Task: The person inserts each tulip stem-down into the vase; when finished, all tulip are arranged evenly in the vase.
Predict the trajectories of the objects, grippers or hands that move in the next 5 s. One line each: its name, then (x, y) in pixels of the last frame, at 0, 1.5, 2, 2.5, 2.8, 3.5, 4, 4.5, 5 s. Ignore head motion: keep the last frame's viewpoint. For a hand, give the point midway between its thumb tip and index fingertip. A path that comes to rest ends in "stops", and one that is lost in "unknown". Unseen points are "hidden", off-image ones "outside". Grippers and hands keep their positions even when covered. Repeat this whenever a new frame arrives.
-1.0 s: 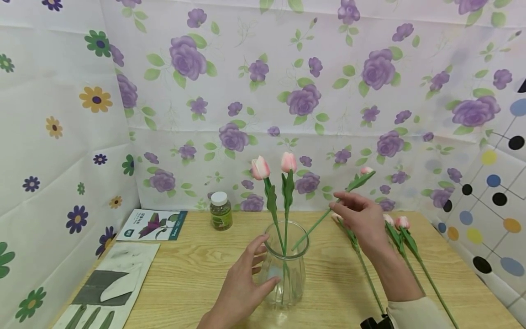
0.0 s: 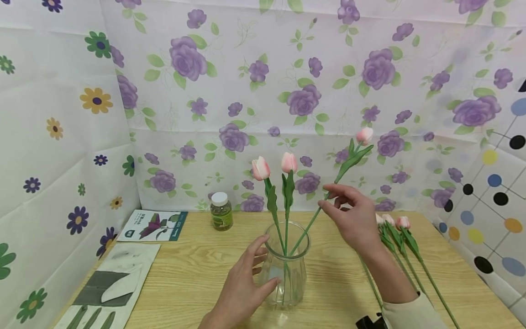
pink tulip with green stem: (330, 193) (299, 214) (296, 224) stops
right hand: (317, 195) (290, 221) (291, 226) (309, 220) (327, 213) (345, 226) (352, 239) (354, 248) (351, 258)

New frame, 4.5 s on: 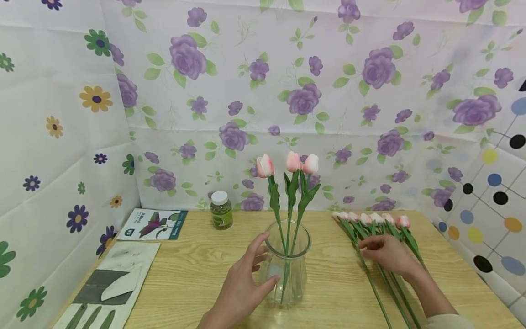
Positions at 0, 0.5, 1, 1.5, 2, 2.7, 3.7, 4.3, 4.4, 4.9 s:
pink tulip with green stem: (362, 260) (362, 259) (357, 258) (354, 254) (351, 247) (350, 240) (342, 220) (342, 215) (342, 215) (339, 207)
right hand: (353, 247) (350, 257) (348, 259) (343, 250) (341, 240) (342, 232) (338, 208) (337, 204) (337, 203) (333, 197)

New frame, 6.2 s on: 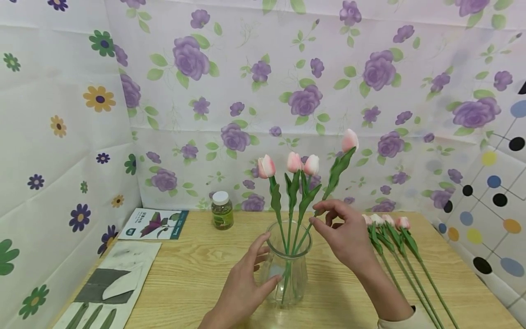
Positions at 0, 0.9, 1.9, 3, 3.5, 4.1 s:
pink tulip with green stem: (317, 213) (308, 221) (302, 228) stops
right hand: (308, 213) (300, 224) (323, 224) (363, 236) (368, 247) (368, 252)

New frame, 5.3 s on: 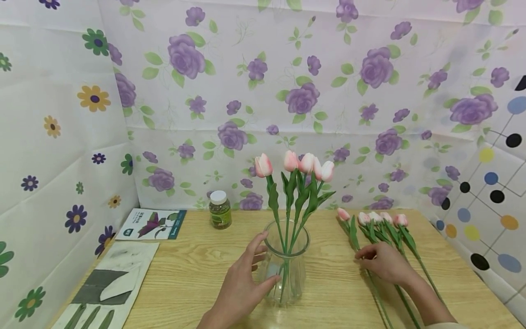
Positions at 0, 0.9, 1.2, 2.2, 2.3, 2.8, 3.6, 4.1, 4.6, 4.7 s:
pink tulip with green stem: (362, 259) (357, 243) (357, 237) (351, 217) (351, 215) (348, 203) (343, 189) (332, 195) (319, 209) (317, 211)
right hand: (351, 256) (346, 235) (347, 228) (343, 207) (343, 205) (340, 195) (333, 186) (320, 195) (309, 210) (308, 212)

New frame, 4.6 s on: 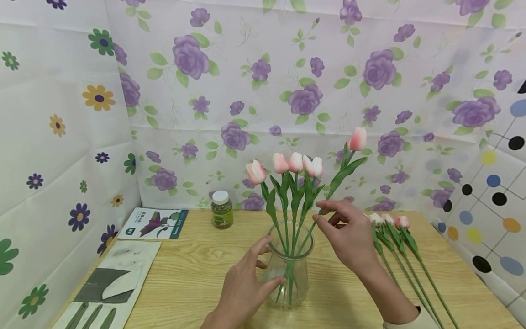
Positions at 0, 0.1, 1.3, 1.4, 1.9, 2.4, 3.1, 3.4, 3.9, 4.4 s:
pink tulip with green stem: (321, 209) (320, 212) (306, 225) stops
right hand: (311, 210) (310, 213) (301, 225) (302, 226) (309, 228) (342, 218) (376, 213) (383, 219) (382, 240) (377, 252)

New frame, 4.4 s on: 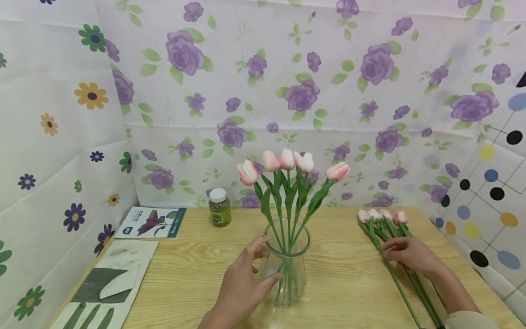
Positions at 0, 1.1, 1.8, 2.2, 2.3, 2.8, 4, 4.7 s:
pale pink tulip with green stem: (384, 257) (376, 255) (369, 243) (366, 238) (366, 235) (366, 225) (356, 200) (354, 198)
right hand: (375, 249) (363, 252) (360, 231) (359, 226) (359, 223) (359, 215) (351, 193) (347, 193)

